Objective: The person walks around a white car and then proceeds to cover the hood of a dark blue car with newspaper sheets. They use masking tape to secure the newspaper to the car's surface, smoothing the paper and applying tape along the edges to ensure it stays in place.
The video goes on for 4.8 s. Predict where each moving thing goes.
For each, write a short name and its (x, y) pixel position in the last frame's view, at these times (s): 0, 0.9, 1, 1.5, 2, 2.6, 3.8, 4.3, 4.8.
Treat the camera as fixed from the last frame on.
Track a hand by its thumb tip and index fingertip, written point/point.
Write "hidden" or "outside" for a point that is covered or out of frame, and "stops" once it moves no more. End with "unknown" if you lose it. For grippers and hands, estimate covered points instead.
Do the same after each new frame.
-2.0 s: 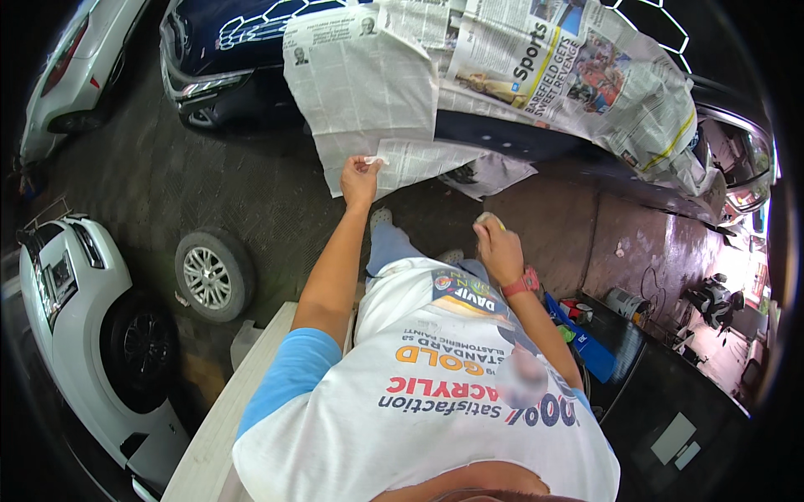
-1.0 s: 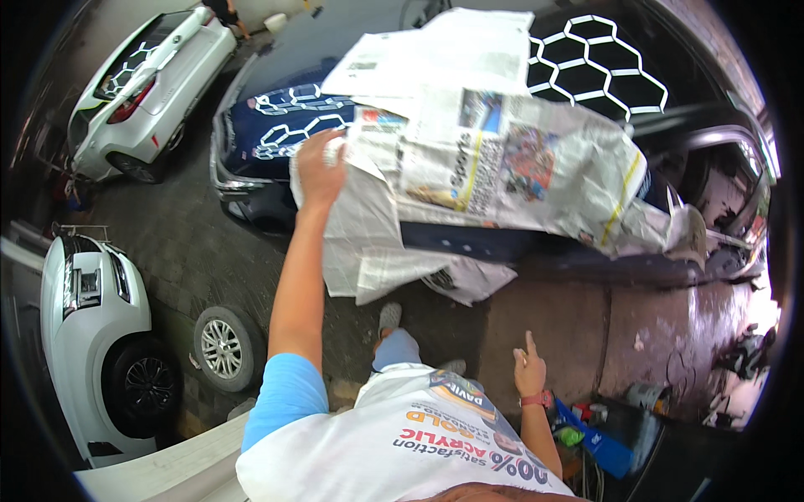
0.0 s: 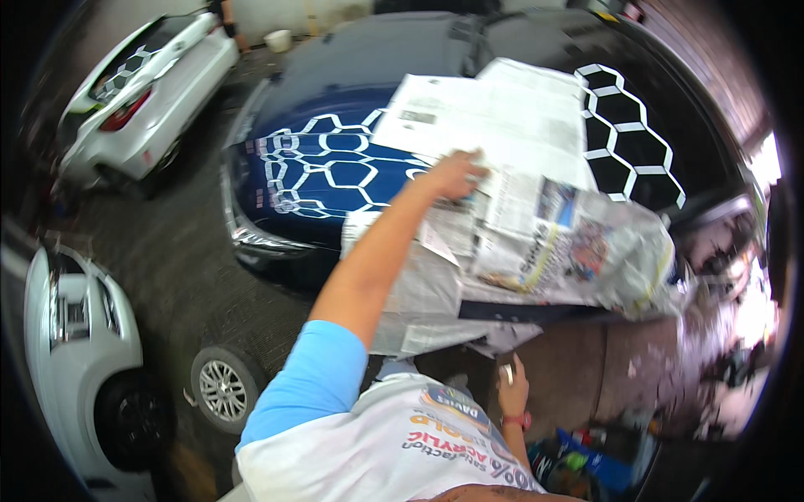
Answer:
newspaper sheet with car photo: (487, 123) (445, 153) (438, 172) (475, 164) (393, 326) (499, 413) (543, 421) (523, 449) (509, 453)
masking tape roll: (507, 374) hidden hidden hidden (498, 358) (574, 382) (541, 419) (530, 407) (520, 396)
left hand: (474, 186)/(488, 173) (454, 203)/(467, 187) (459, 224)/(475, 208) (367, 259)/(372, 244) (369, 415)/(398, 401) (526, 379)/(536, 370) (518, 406)/(522, 380) (525, 412)/(522, 402) (529, 438)/(514, 426)
right hand: (502, 370)/(514, 355) (472, 178)/(487, 170) (478, 176)/(489, 173) (519, 174)/(520, 177) (485, 353)/(495, 338) (553, 392)/(559, 377) (541, 421)/(540, 419) (532, 414)/(527, 398) (519, 402)/(523, 373)

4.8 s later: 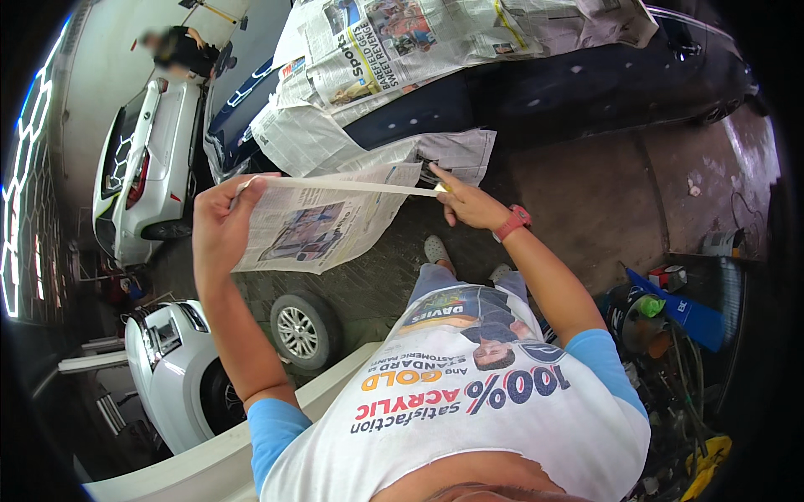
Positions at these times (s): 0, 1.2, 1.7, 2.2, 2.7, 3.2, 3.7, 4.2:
newspaper sheet with car photo: (322, 222) (293, 232) (397, 236) (412, 219) (436, 201) (445, 216) (492, 198) (510, 136)
masking tape roll: (443, 192) hidden hidden hidden hidden (489, 140) (601, 199) (654, 133)
left hand: (260, 179)/(271, 179) (187, 179)/(202, 178) (400, 179)/(390, 182) (421, 172)/(419, 157) (402, 180)/(404, 173) (415, 171)/(415, 164) (446, 162)/(449, 153) (568, 144)/(604, 126)
right hand: (440, 198)/(433, 166) (399, 196)/(407, 202) (432, 150)/(438, 141) (430, 172)/(434, 160) (497, 171)/(468, 136) (495, 157)/(492, 152) (610, 185)/(617, 178) (616, 150)/(623, 145)

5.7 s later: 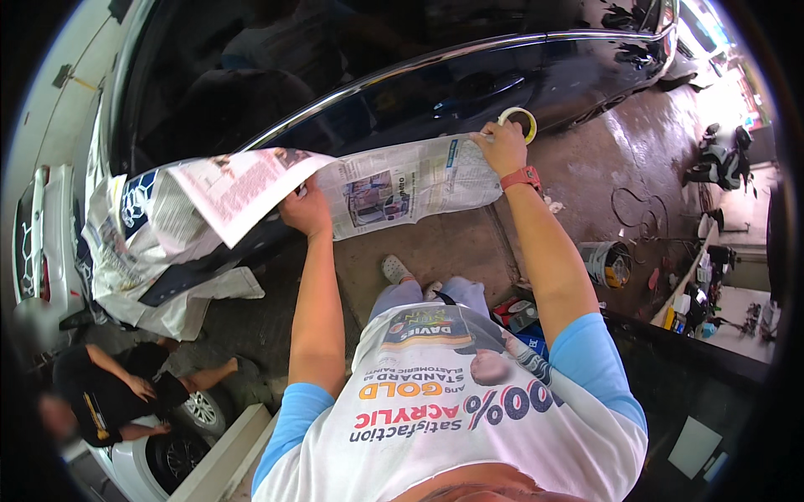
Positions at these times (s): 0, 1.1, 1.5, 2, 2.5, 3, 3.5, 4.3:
newspaper sheet with car photo: (402, 186) (390, 166) (394, 169) (418, 160) (425, 162) (418, 160) (416, 164) (416, 175)
masking tape roll: (516, 125) (515, 135) (508, 115) (512, 115) (522, 117) (521, 118) (525, 110) (517, 109)
left hand: (307, 170)/(297, 173) (448, 164)/(439, 131) (462, 162)/(460, 125) (452, 171)/(461, 136) (365, 208)/(371, 169) (344, 216)/(348, 192) (463, 161)/(477, 130) (484, 156)/(479, 117)
right hand: (471, 137)/(484, 134) (478, 141)/(484, 144) (474, 120)/(483, 126) (476, 127)/(484, 127) (485, 122)/(492, 123) (488, 123)/(495, 123) (488, 120)/(496, 119) (482, 107)/(492, 106)

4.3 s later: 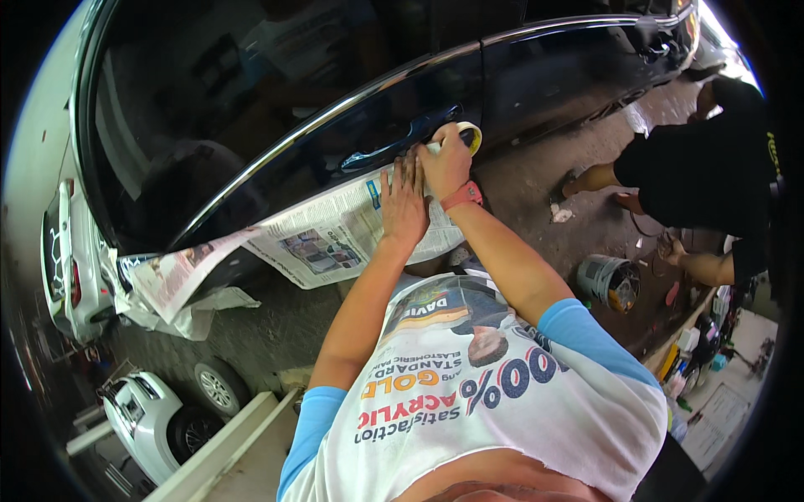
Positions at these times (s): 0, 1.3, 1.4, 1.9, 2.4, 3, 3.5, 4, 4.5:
newspaper sheet with car photo: (345, 228) (355, 241) (350, 242) (279, 168) (287, 161) (289, 159) (299, 144) (319, 137) (315, 148)
masking tape roll: (465, 138) (472, 212) (472, 219) (388, 90) (370, 79) (313, 111) (379, 180) (474, 206) (458, 216)
left hand: (428, 196)/(416, 155) (272, 293)/(277, 291) (275, 318)/(290, 307) (324, 202)/(298, 188) (284, 95)/(263, 78) (301, 109)/(291, 105) (276, 83)/(258, 84) (280, 78)/(250, 76) (449, 187)/(443, 186)
right hand: (420, 142)/(433, 139) (476, 193)/(457, 189) (478, 173)/(457, 171) (399, 42)/(371, 49) (363, 88)/(358, 57) (312, 125)/(306, 82) (366, 217)/(368, 207) (474, 219)/(474, 184) (460, 211)/(454, 199)

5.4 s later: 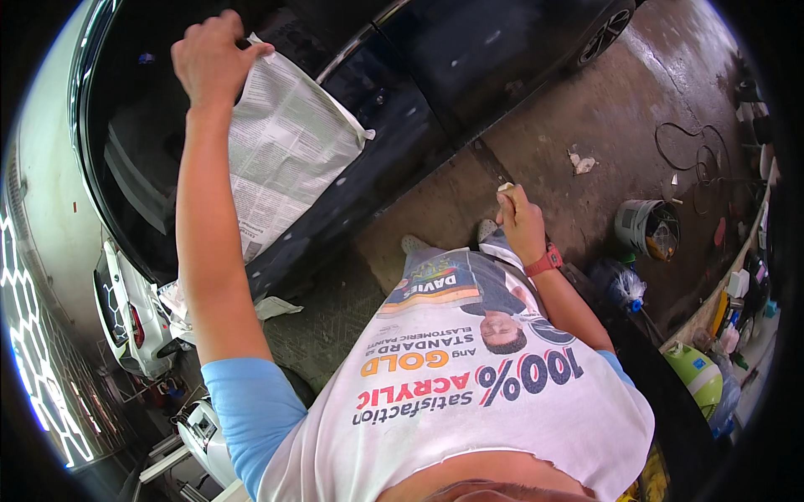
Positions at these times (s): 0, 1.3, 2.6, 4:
newspaper sheet with car photo: (283, 151) (251, 176) (249, 172) (269, 175)
masking tape roll: (506, 191) (400, 146) (403, 133) (456, 115)
left hand: (263, 41)/(235, 32) (361, 132)/(354, 135) (365, 128)/(372, 106) (376, 162)/(377, 156)
right hand: (502, 197)/(502, 196) (367, 141)/(366, 135) (365, 132)/(375, 131) (408, 137)/(414, 134)

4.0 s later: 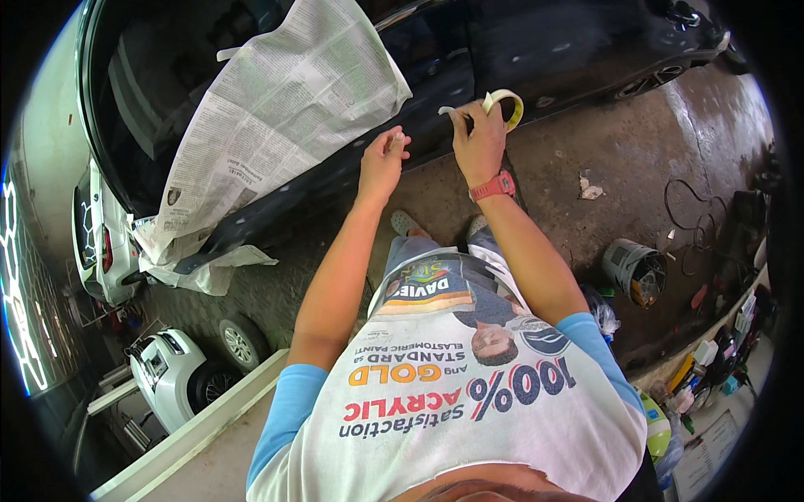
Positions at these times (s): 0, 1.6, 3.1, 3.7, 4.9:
masking tape roll: (502, 110) (541, 211) (424, 195) (466, 126) (499, 97)
left hand: (403, 133)/(404, 127) (388, 115)/(379, 103) (401, 172)/(397, 173) (395, 147)/(408, 139) (451, 155)/(449, 134)
right hand: (445, 118)/(452, 116) (502, 210)/(513, 209) (418, 196)/(419, 196) (419, 132)/(427, 132) (467, 103)/(478, 112)

